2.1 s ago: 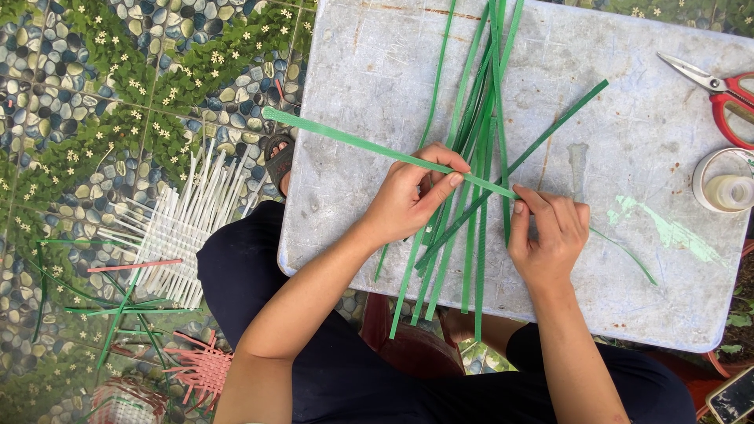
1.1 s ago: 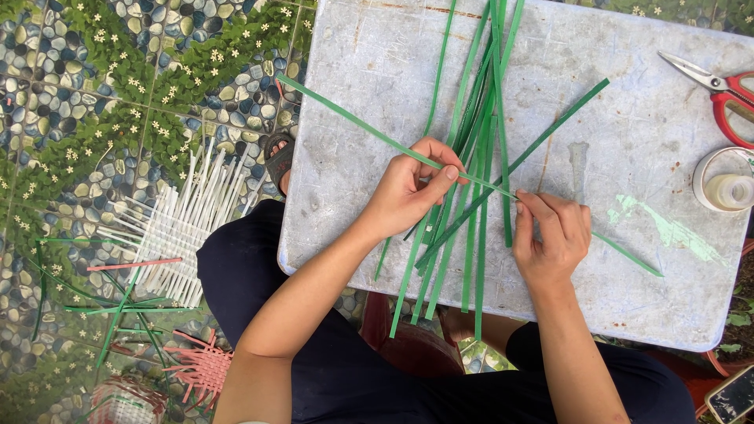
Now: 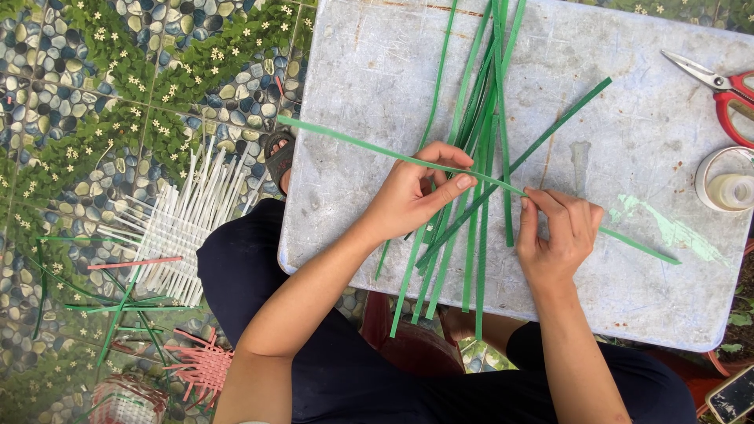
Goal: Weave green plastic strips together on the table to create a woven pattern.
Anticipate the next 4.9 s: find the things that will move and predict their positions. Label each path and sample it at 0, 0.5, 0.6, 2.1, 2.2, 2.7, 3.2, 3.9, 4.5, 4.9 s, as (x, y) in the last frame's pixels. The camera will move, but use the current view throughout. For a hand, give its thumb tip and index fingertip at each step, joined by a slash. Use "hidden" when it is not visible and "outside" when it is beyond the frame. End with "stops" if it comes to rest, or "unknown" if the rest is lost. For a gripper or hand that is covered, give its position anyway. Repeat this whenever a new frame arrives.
long green plastic strip: (485, 178) (485, 184) (484, 186) (485, 188) (488, 187) (494, 189) (493, 195) (494, 180) stops
left hand: (468, 179)/(469, 166) (465, 174)/(462, 165) (463, 170)/(460, 162) (462, 174)/(465, 163) (463, 173)/(465, 162) (460, 173)/(462, 157) (465, 176)/(468, 161) (472, 180)/(433, 201) (483, 187)/(451, 190) (482, 198)/(449, 201)
right hand: (530, 193)/(528, 191) (520, 196)/(522, 192) (521, 195)/(521, 195) (511, 195)/(519, 188) (517, 192)/(520, 185) (514, 196)/(523, 195) (513, 198)/(519, 190) (540, 196)/(537, 194) (513, 181)/(518, 181) (510, 182)/(516, 185)

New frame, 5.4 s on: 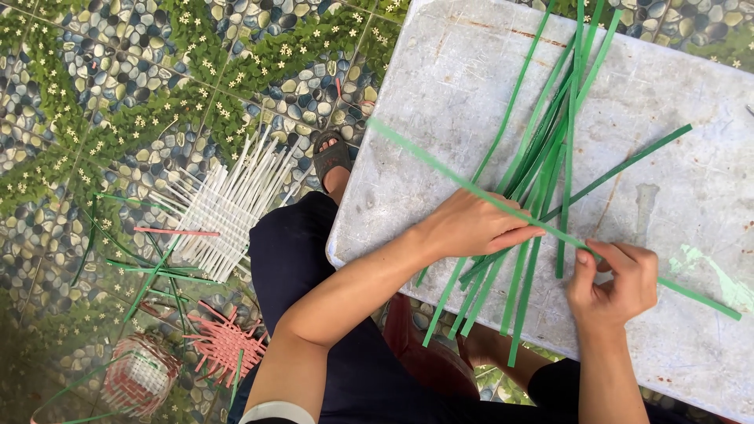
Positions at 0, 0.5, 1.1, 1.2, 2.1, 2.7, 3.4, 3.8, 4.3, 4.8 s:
long green plastic strip: (558, 234) (557, 236) (553, 233) (557, 230) (554, 225) (554, 234) (526, 191) (530, 193) (531, 209) (529, 205)
left hand: (538, 235)/(514, 234) (536, 231)/(521, 228) (538, 228)/(511, 232) (541, 229)/(510, 231) (541, 222)/(563, 186) (541, 232)/(544, 219) (492, 170)/(487, 176) (492, 170)/(489, 177) (494, 172)/(481, 190) (491, 170)/(500, 182)
right hand: (589, 249)/(593, 245) (577, 242)/(579, 241) (585, 246)/(584, 241) (577, 241)/(577, 237) (572, 240)/(578, 243) (563, 243)/(569, 248) (587, 233)/(582, 238) (608, 240)/(615, 239) (616, 243)/(608, 232) (619, 243)/(615, 239)

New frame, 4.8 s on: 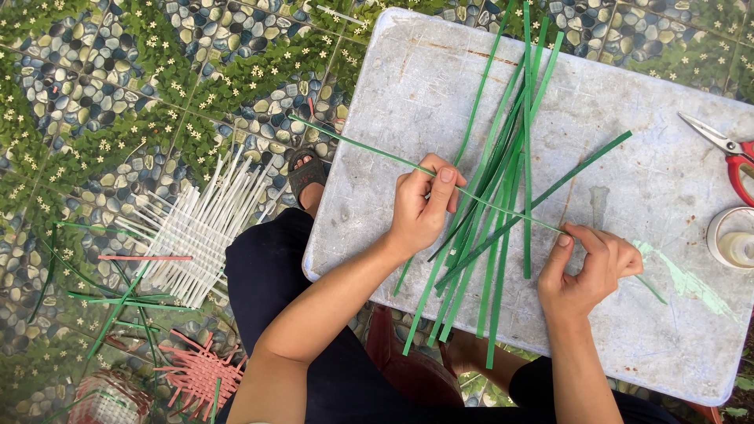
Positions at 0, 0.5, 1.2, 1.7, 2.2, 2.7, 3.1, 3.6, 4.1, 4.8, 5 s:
long green plastic strip: (488, 204) (491, 205) (484, 211) (488, 203) (491, 200) (508, 213) (505, 194) (502, 214) (499, 213) (539, 178) (548, 143)
left hand: (450, 172)/(459, 184) (453, 172)/(467, 187) (443, 171)/(469, 191) (469, 177)/(481, 185) (471, 175)/(477, 185) (458, 175)/(446, 206) (415, 139)/(430, 162) (339, 137)/(346, 156) (348, 149)/(349, 175) (377, 172)/(386, 189) (389, 178)/(394, 195)
right hand: (571, 234)/(568, 231) (572, 235)/(567, 232) (564, 236)/(561, 229) (549, 233)/(548, 227) (530, 223)/(534, 224) (577, 260)/(580, 263) (612, 255)/(628, 282) (629, 264)/(658, 304) (636, 261)/(651, 308) (642, 309)/(627, 318) (639, 259)/(625, 307)

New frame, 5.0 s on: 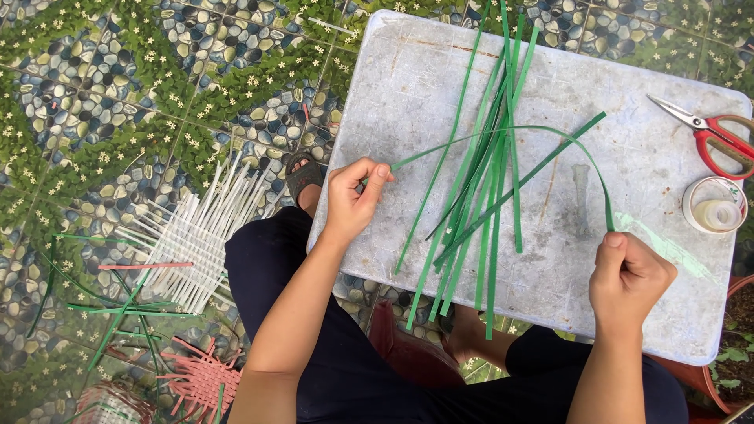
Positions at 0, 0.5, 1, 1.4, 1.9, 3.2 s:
long green plastic strip: (528, 127) (527, 196) (506, 292) (528, 206) (520, 240) (500, 223)
left hand: (384, 167)/(389, 184) (385, 218)/(389, 232) (377, 222)/(378, 240) (387, 194)/(384, 213) (378, 226)/(375, 245) (362, 198)/(349, 225)
right hand: (618, 230)/(610, 277) (664, 260)/(667, 306) (635, 277)/(667, 316) (658, 253)/(676, 305) (658, 269)/(684, 316) (630, 258)/(655, 303)

